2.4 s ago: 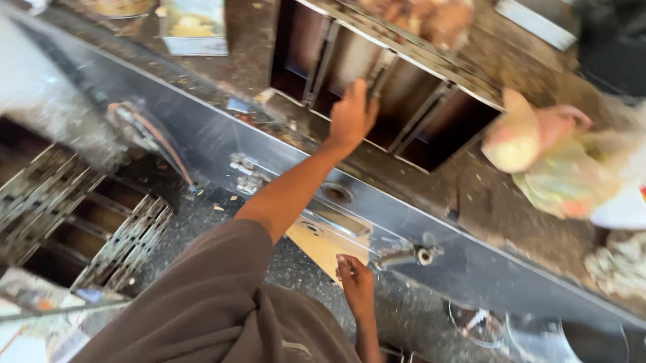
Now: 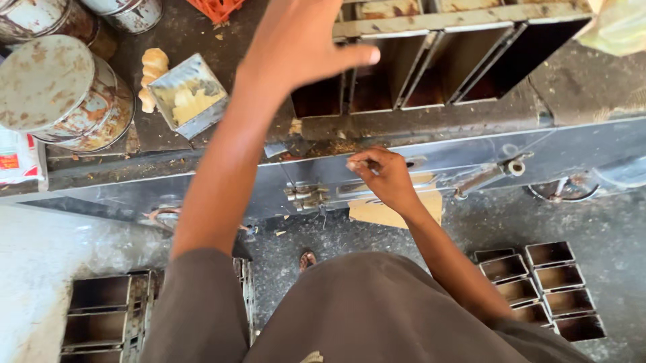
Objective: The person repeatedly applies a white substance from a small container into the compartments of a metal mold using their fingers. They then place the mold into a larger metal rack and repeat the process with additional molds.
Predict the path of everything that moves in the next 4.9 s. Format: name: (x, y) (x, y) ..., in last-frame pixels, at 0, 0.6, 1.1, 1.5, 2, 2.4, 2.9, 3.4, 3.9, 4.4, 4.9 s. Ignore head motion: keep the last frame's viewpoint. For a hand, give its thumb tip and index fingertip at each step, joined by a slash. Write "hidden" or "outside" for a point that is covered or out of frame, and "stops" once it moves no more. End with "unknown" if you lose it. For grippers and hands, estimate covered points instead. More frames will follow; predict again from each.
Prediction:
four-compartment metal loaf mold: (429, 55) (417, 62) (420, 66) (423, 69) (427, 73) (431, 70) (435, 68) (417, 64) (404, 58) (397, 51) (425, 53)
right hand: (353, 164)/(352, 160) (311, 134)/(311, 129) (304, 153)/(304, 150) (351, 118)/(348, 99) (417, 101)/(416, 101) (425, 135)/(425, 134) (456, 112)/(457, 95) (514, 1)/outside (494, 84)/(481, 68) (467, 52)/(455, 39) (413, 29)/(405, 14)

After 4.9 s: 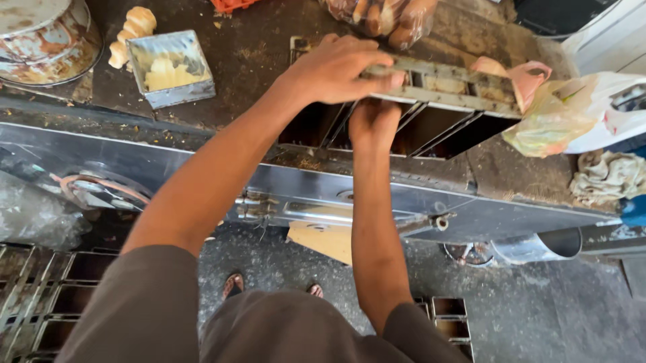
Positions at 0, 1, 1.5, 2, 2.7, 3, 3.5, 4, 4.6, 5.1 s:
four-compartment metal loaf mold: (404, 106) (391, 129) (387, 141) (383, 152) (408, 144) (412, 147) (419, 144) (410, 136) stops
left hand: (389, 88)/(383, 58) (371, 89)/(368, 72) unknown
right hand: (394, 83)/(390, 68) (328, 100)/(325, 90) (295, 101)/(295, 96) (286, 127)/(283, 125) (359, 144)/(359, 138) (361, 116)/(363, 105) (359, 119)/(359, 111) (400, 132)/(400, 126) (394, 129)/(397, 120) (439, 145)/(441, 138)

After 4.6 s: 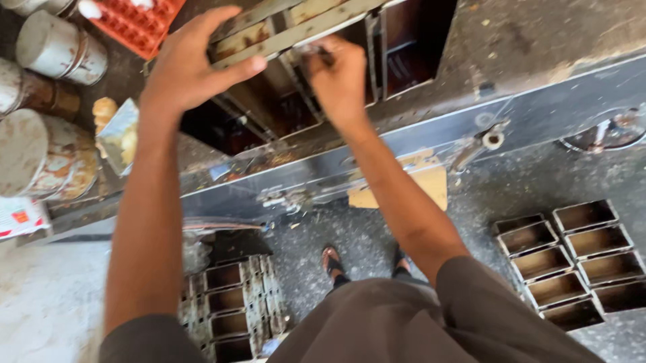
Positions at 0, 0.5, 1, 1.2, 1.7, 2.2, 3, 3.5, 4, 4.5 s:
four-compartment metal loaf mold: (308, 66) (311, 62) (287, 64) (285, 64) (290, 66) (279, 63) (294, 58) (294, 60) stops
left hand: (260, 69)/(231, 8) (257, 63)/(228, 11) (258, 75)/(219, 12) (262, 79)/(225, 13) (263, 55)/outside (265, 67)/(233, 0) (265, 60)/outside (266, 55)/outside unknown
right hand: (313, 57)/(303, 45) (391, 35)/(387, 24) (396, 25)/(385, 14) (402, 16)/(396, 11) (458, 33)/(466, 23) (480, 19)/(488, 13) (409, 46)/(413, 42) (384, 97)/(380, 88) (337, 93)/(342, 91) (326, 114)/(328, 111)

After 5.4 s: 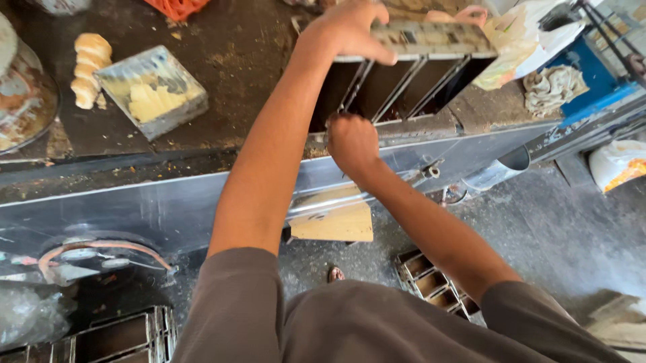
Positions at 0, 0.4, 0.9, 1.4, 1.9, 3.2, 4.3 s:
four-compartment metal loaf mold: (399, 76) (402, 76) (400, 81) (401, 88) (400, 89) (389, 88) (391, 80)
left hand: (388, 64)/(384, 21) (379, 70)/(385, 25) (374, 65)/(376, 20) (367, 63)/(364, 18) (369, 77)/(369, 32) (360, 65)/(339, 23) (373, 61)/(348, 22)
right hand: (335, 132)/(333, 128) (324, 114)/(326, 110) (319, 107)/(320, 101) (315, 122)/(314, 121) (373, 110)/(371, 97) (282, 76)/(286, 73) (314, 79)/(315, 82)

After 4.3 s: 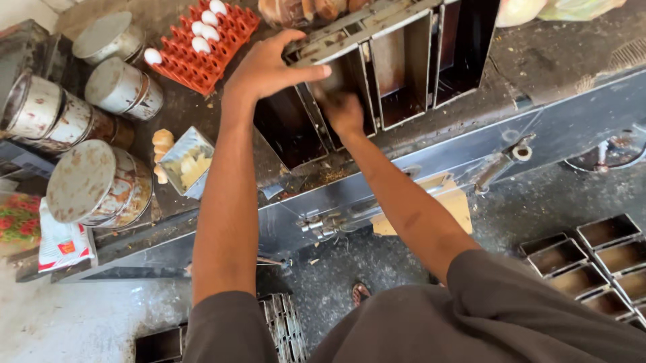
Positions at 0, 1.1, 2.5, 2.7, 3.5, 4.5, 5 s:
four-compartment metal loaf mold: (371, 81) (364, 94) (366, 87) (359, 94) (340, 87) (396, 123) (498, 297)
left hand: (323, 79)/(302, 37) (315, 91)/(305, 46) (312, 90)/(303, 40) (312, 89)/(305, 42) (310, 79)/(299, 36) (418, 120)/(422, 70) (524, 310)/(522, 285)
right hand: (319, 93)/(324, 93) (393, 125)/(381, 97) (437, 57)/(435, 26) (437, 92)/(434, 78) (417, 46)/(424, 30) (629, 351)/(620, 347) outside

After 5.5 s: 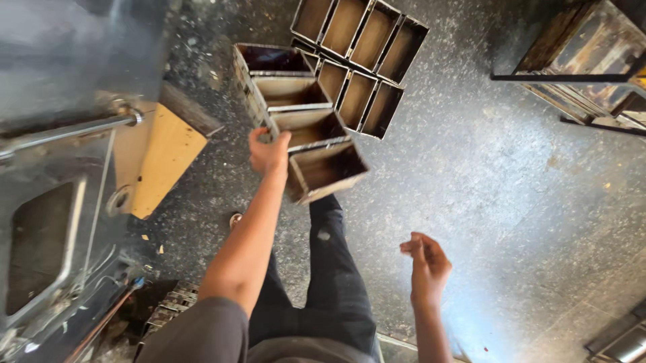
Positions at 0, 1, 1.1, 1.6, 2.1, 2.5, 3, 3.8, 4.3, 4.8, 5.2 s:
four-compartment metal loaf mold: (298, 119) (331, 64) stops
four-compartment metal loaf mold: hidden hidden hidden outside outside outside (163, 344) outside outside outside outside
left hand: (286, 134)/(263, 130) (234, 161)/(214, 165) (218, 169)/(200, 175) (169, 257)/(169, 261) (189, 316)/(198, 316) (200, 285)/(213, 293) (211, 286)/(216, 285) outside outside outside outside
right hand: (418, 239)/(413, 234) (335, 149)/(333, 148) (291, 143)/(290, 141) (100, 303)/(109, 293) (144, 312)/(148, 304) (190, 229)/(195, 220) (195, 221)/(203, 209) (118, 196)/(138, 188) (113, 191)/(140, 187) (31, 177)/(51, 167) (15, 165)/(26, 159)

